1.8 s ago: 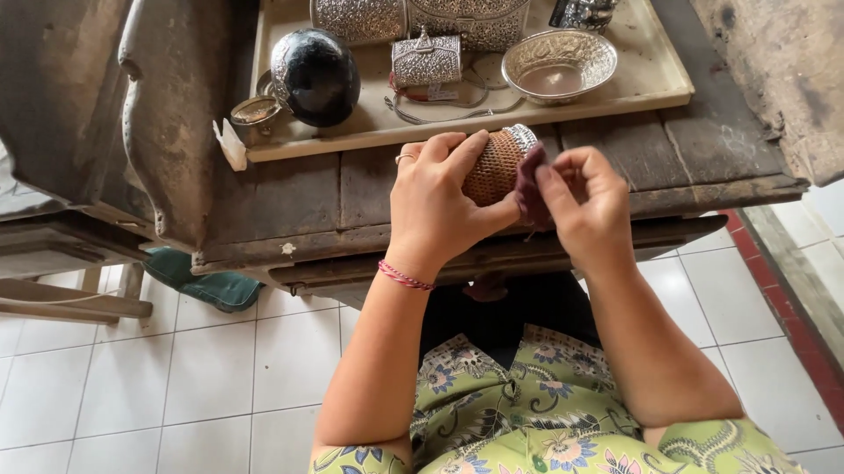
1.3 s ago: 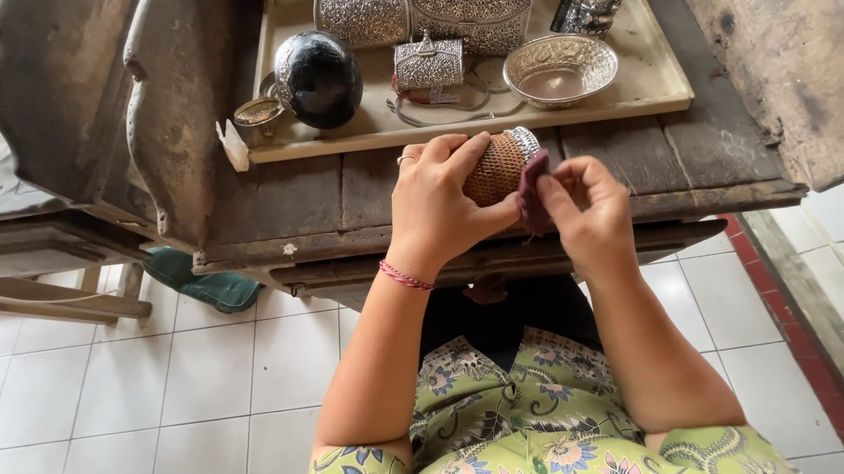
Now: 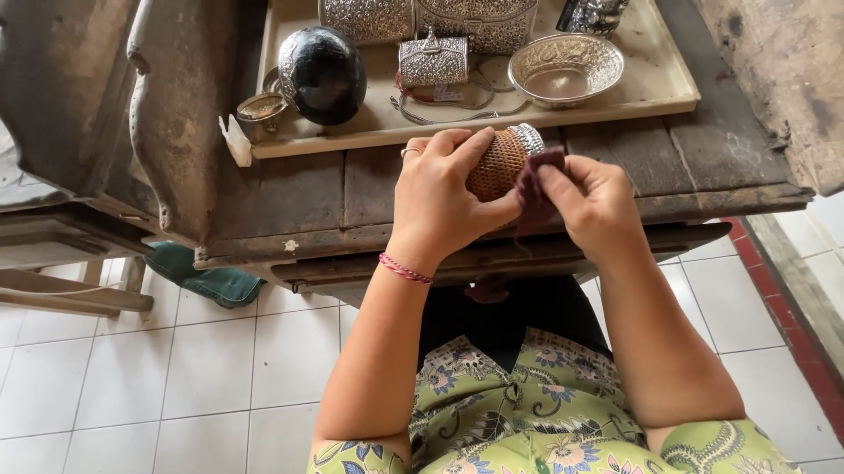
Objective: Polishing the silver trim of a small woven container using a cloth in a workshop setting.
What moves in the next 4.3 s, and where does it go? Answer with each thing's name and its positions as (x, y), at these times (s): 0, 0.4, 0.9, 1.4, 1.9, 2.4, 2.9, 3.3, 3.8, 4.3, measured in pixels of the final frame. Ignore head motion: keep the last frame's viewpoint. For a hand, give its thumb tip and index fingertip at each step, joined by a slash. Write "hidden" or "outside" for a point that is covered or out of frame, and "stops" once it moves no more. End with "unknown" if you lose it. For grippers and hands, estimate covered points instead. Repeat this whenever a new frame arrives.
woven container with silver trim: (498, 170) (502, 167) (497, 172) (498, 169) (498, 173) (491, 163) (483, 154) (482, 166) stops
maroon polishing cloth: (535, 188) (539, 192) (530, 159) (535, 161) (527, 149) (524, 151) (525, 172) (520, 149) (512, 133) (512, 130)
left hand: (520, 193)/(491, 133) (523, 189)/(493, 129) (521, 190)/(493, 129) (520, 186)/(491, 126) (518, 185)/(492, 126) (504, 186)/(478, 104) (498, 208)/(474, 121) (490, 207)/(471, 123) stops
right hand: (538, 164)/(536, 195) (533, 179)/(530, 197) (527, 140)/(529, 170) (532, 142)/(528, 172) (534, 128)/(533, 165) (536, 127)/(534, 174) (532, 155)/(527, 168) (533, 142)/(541, 186) (520, 113)/(526, 158) (509, 112)/(517, 151)

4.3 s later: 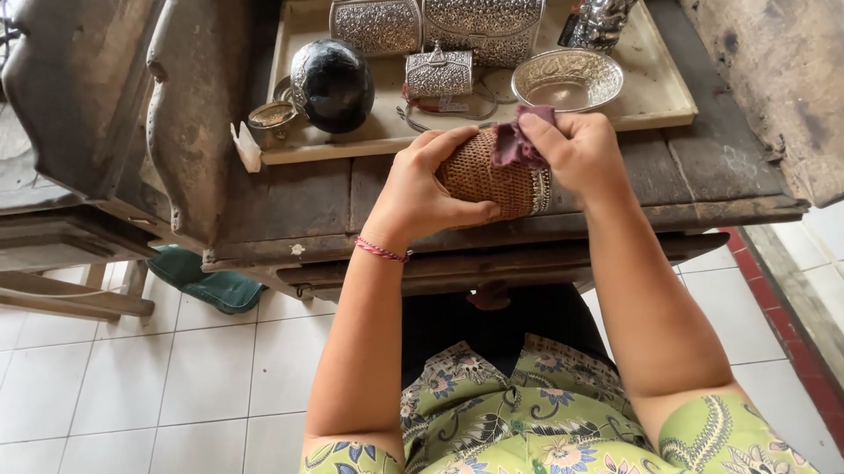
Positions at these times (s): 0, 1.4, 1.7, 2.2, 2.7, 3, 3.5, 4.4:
woven container with silver trim: (485, 175) (486, 167) (490, 174) (487, 165) (505, 178) (503, 166) (503, 166) (509, 170)
maroon polishing cloth: (518, 138) (530, 178) (521, 142) (522, 151) (540, 147) (542, 168) (537, 152) (540, 131)
left hand: (493, 211)/(478, 130) (494, 213)/(479, 131) (496, 211)/(479, 130) (494, 202)/(475, 123) (519, 223)/(507, 137) (505, 228)/(493, 112) (506, 224)/(489, 120) (506, 223)/(495, 122)
right hand: (515, 121)/(522, 158) (526, 171)/(529, 182) (521, 120)/(520, 160) (524, 144)/(533, 179) (544, 140)/(531, 173) (535, 173)/(535, 181) (533, 154)/(541, 172) (538, 118)/(547, 153)

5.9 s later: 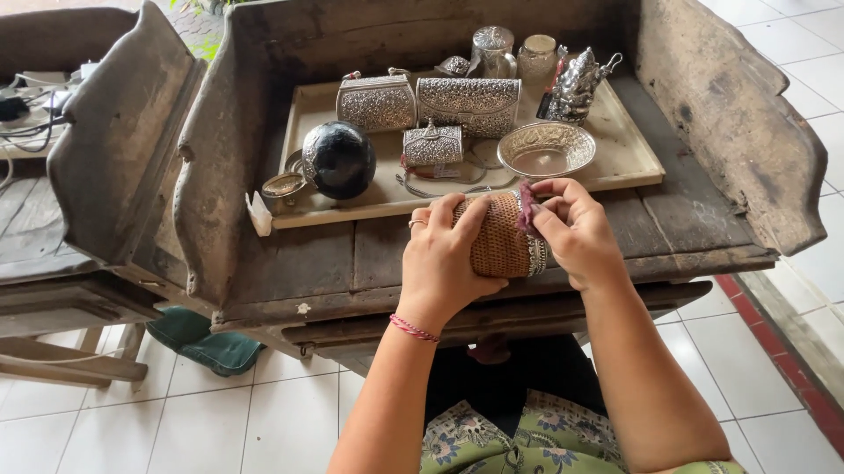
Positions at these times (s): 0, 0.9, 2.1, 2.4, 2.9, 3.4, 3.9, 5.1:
maroon polishing cloth: (527, 209) (522, 199) (526, 220) (523, 204) (522, 215) (518, 227) (521, 220) (511, 206)
left hand: (496, 290)/(484, 198) (498, 281)/(479, 193) (499, 280)/(478, 192) (498, 279)/(476, 191) (504, 274)/(473, 191) (498, 276)/(469, 200) (498, 278)/(468, 200) (498, 283)/(468, 202)
right hand: (531, 207)/(529, 190) (518, 195)/(527, 197) (529, 221)/(537, 228) (522, 198)/(526, 218) (530, 200)/(526, 228) (524, 221)/(525, 244) (522, 216)/(523, 226) (510, 196)/(514, 185)

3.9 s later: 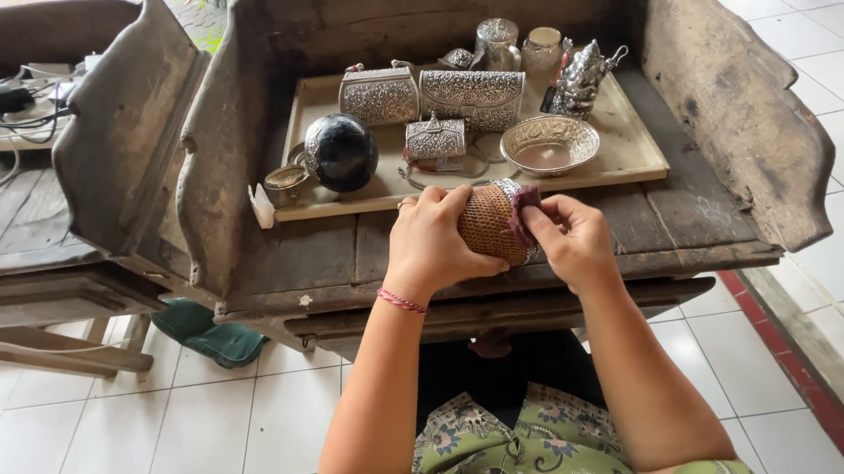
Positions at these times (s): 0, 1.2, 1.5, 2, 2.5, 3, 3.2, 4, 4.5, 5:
maroon polishing cloth: (524, 212) (513, 198) (526, 215) (522, 217) (519, 209) (515, 198) (527, 223) (528, 214) (517, 195) (512, 191)
left hand: (499, 270)/(470, 192) (500, 275)/(470, 194) (499, 274)/(471, 193) (500, 274)/(473, 195) (501, 274)/(473, 193) (499, 278)/(475, 195) (500, 276)/(475, 195) (499, 287)/(475, 182) (496, 280)/(472, 187) (498, 276)/(472, 185)
right hand: (525, 208)/(525, 218) (513, 188)/(516, 176) (526, 214)/(532, 201) (526, 211)/(530, 208) (521, 205)/(521, 223) (517, 191)/(517, 210) (527, 217)/(525, 228) (531, 208)/(521, 224) (518, 187)/(519, 212) (518, 185)/(528, 172)

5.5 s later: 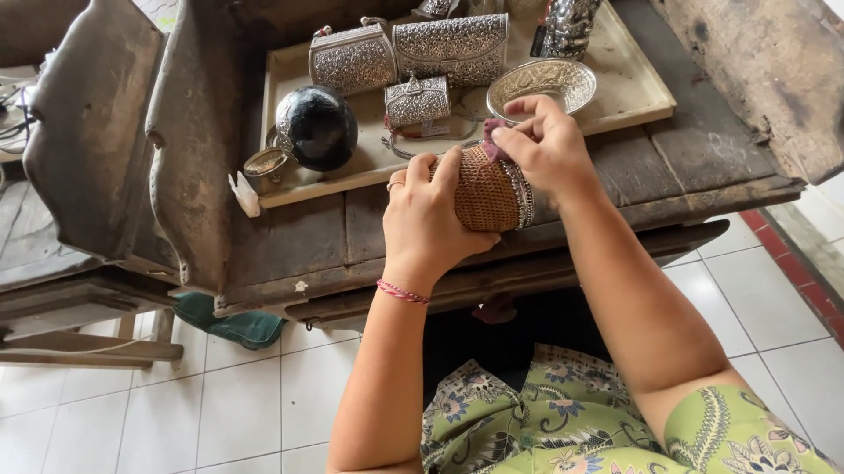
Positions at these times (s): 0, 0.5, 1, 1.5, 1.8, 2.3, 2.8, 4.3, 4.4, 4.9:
maroon polishing cloth: (492, 140) (495, 146) (503, 151) (511, 162) (514, 170) (514, 165) (519, 182) (516, 180) (513, 177) (520, 187)
right hand: (485, 134)/(497, 113) (498, 135)/(509, 117) (506, 143)/(517, 126) (512, 155)/(513, 164) (513, 170)/(513, 181) (511, 165)/(514, 176) (514, 185)/(513, 195) (509, 184)/(522, 157) (505, 174)/(520, 145) (512, 188)/(527, 158)

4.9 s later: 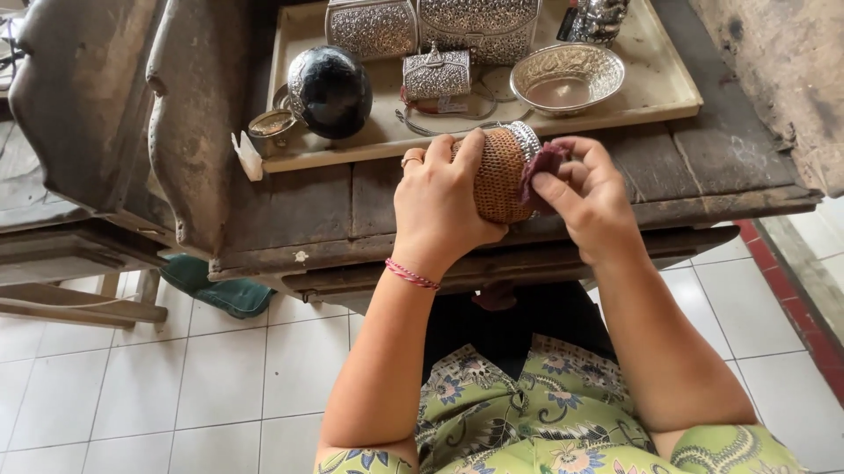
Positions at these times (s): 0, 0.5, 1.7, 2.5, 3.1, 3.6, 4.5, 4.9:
maroon polishing cloth: (541, 172) (535, 182) (560, 173) (528, 157) (529, 159) (518, 136) (529, 164) (525, 162)
right hand: (533, 172)/(551, 143) (534, 180)/(536, 178) (561, 164)/(559, 168) (525, 137)/(526, 158) (535, 158)/(535, 139) (524, 123)/(547, 87) (532, 157)/(546, 129) (532, 159)/(536, 153)

